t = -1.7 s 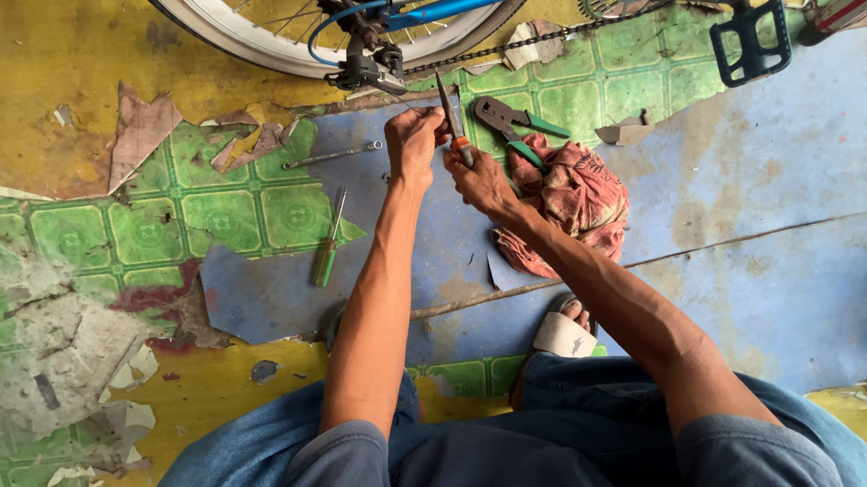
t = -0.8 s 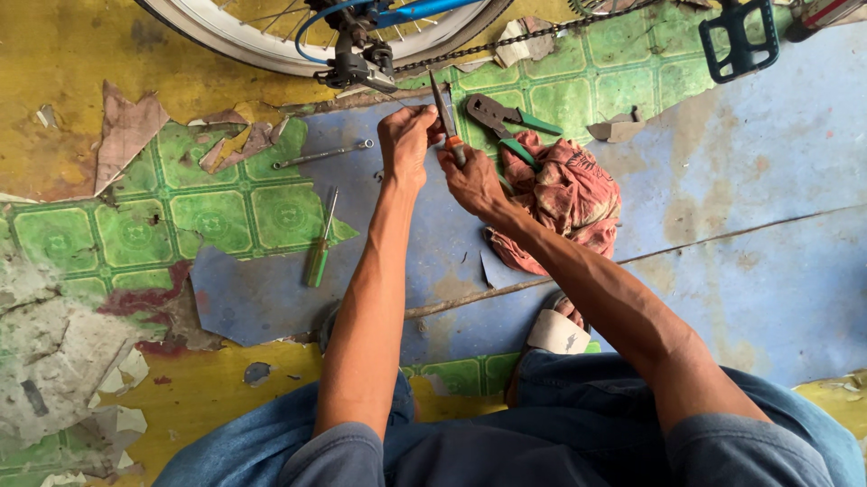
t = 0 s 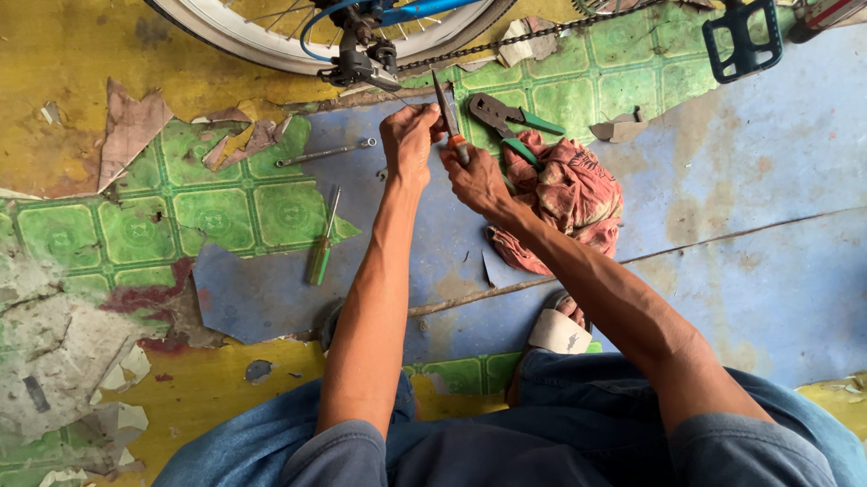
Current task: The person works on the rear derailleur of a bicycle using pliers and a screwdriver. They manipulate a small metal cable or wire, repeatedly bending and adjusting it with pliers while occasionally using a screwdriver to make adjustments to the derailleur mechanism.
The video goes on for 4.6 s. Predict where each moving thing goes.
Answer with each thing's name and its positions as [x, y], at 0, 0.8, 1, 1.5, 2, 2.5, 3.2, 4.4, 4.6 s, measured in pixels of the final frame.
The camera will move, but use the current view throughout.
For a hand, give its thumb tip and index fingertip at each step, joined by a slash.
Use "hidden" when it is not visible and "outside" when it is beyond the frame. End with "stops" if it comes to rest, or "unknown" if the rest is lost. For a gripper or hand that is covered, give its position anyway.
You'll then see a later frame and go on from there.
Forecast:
orange-handled needle-nose pliers: [454, 134] [452, 132] [450, 127] [451, 129] [451, 132] [453, 132] [464, 154] stops
right hand: [435, 144]/[446, 162] [434, 145]/[445, 163] [432, 141]/[440, 155] [433, 141]/[444, 160] [432, 144]/[444, 165] [431, 140]/[433, 158] [450, 163]/[458, 177] [467, 161]/[461, 188] [448, 161]/[450, 175]

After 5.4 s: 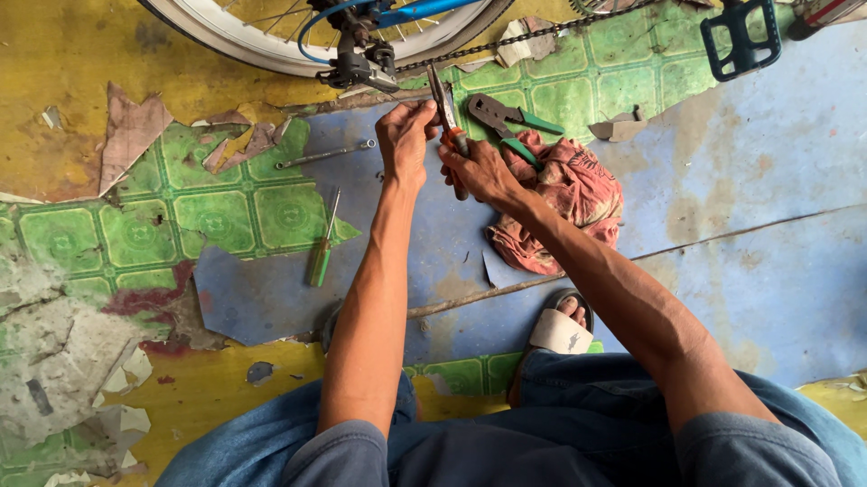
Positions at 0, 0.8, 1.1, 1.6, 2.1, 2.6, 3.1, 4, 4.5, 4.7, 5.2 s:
orange-handled needle-nose pliers: [451, 131] [449, 130] [452, 129] [444, 133] [440, 132] [444, 137] [456, 155] [460, 154] [462, 163] [463, 163] [463, 153]
left hand: [437, 85]/[440, 93] [435, 85]/[438, 92] [486, 122]/[466, 136] [468, 130]/[455, 151] [467, 128]/[453, 145] [427, 91]/[433, 102] [421, 92]/[430, 104] [419, 90]/[424, 97] stops
right hand: [433, 140]/[442, 166] [428, 139]/[441, 156] [425, 140]/[433, 132] [419, 148]/[431, 147] [416, 140]/[425, 138] [426, 145]/[431, 145] [438, 163]/[454, 182] [444, 163]/[452, 173] [452, 164]/[447, 194] [455, 163]/[448, 197] [444, 161]/[450, 177]

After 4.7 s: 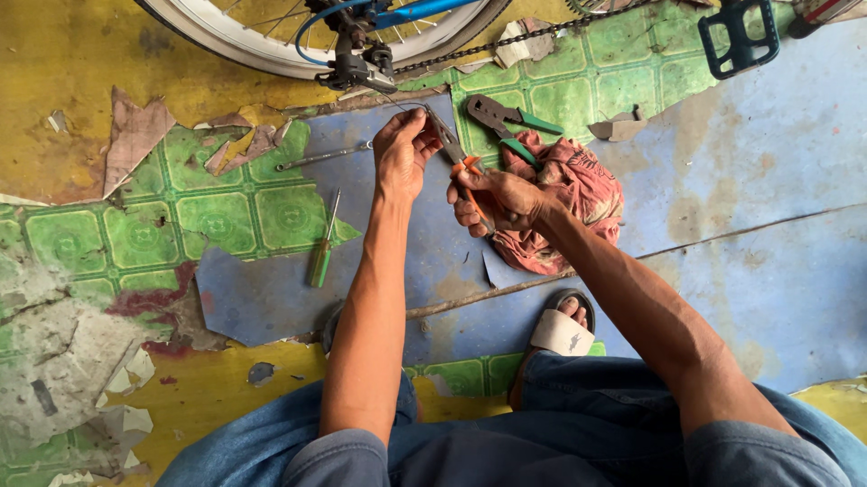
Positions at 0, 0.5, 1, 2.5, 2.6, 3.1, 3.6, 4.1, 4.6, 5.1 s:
orange-handled needle-nose pliers: [462, 165] [462, 155] [455, 153] [448, 141] stops
left hand: [426, 96]/[426, 97] [423, 92]/[425, 98] [422, 95]/[427, 103] [424, 102]/[429, 110] [425, 101]/[430, 110] [428, 101]/[432, 110] [428, 104]/[430, 117] stops
right hand: [454, 165]/[447, 198] [444, 163]/[449, 179] [444, 160]/[452, 178] [435, 156]/[449, 174] [436, 160]/[448, 171] [435, 153]/[442, 144] [434, 156]/[438, 153] [430, 154]/[436, 154] [431, 157]/[440, 168] [433, 156]/[443, 163]

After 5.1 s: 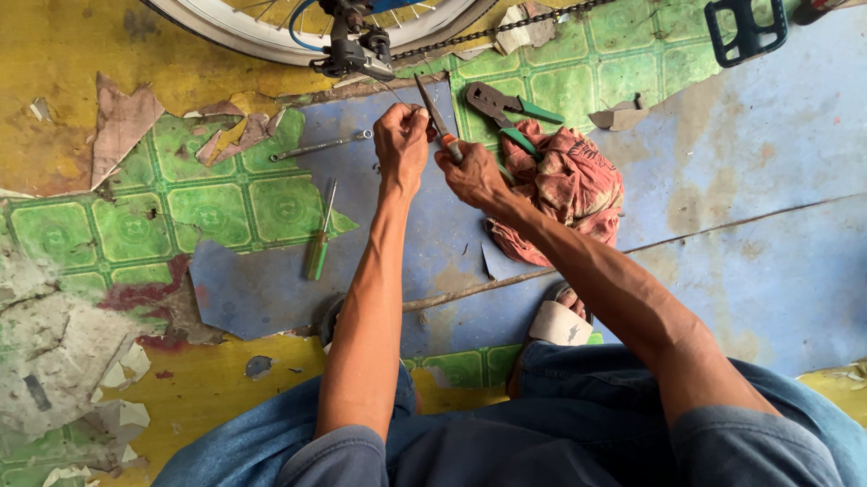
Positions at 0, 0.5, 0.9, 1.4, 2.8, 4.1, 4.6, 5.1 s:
orange-handled needle-nose pliers: [446, 137] [448, 137] [448, 136] [449, 137] [448, 149] [442, 202] stops
left hand: [430, 94]/[433, 106] [430, 95]/[432, 107] [431, 94]/[434, 106] [433, 95]/[437, 107] [428, 94]/[435, 102] [415, 85]/[432, 84] [408, 82]/[415, 92] [405, 82]/[413, 92]
right hand: [431, 147]/[441, 154] [433, 146]/[443, 150] [432, 149]/[439, 148] [434, 150]/[443, 147] [427, 159]/[437, 173] [408, 120]/[429, 107] [408, 119]/[421, 116] [414, 120]/[420, 111]

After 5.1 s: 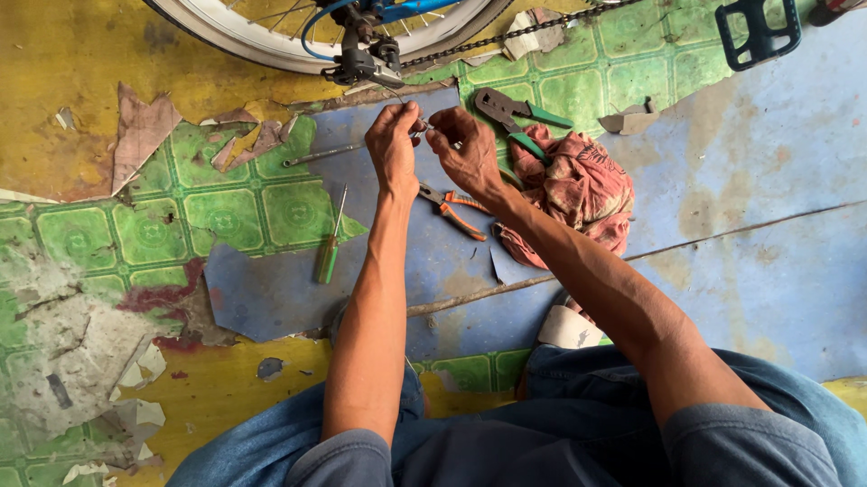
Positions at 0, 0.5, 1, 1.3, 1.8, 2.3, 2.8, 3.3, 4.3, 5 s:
right hand: [422, 126]/[428, 116] [419, 114]/[422, 117] [427, 111]/[429, 109] [430, 104]/[415, 128] [423, 121]/[430, 122] [444, 100]/[435, 117] [419, 112]/[415, 127] [431, 132]/[431, 107] [424, 121]/[429, 118] [546, 158]/[569, 150]

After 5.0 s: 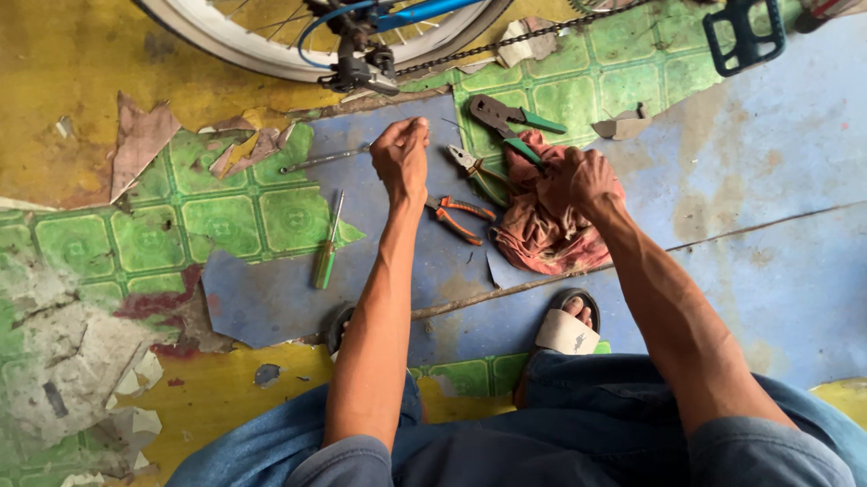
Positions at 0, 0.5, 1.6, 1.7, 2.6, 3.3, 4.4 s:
left hand: [421, 106]/[423, 110] [423, 103]/[426, 108] [411, 100]/[414, 103] [410, 100]/[414, 102] [413, 101]/[412, 103] [416, 100]/[410, 95] [420, 101]/[422, 106]
right hand: [540, 163]/[563, 156] [517, 137]/[535, 127] [425, 116]/[429, 113] [422, 122]/[427, 116] [424, 106]/[430, 107] [426, 106]/[426, 119] [421, 121]/[420, 118]

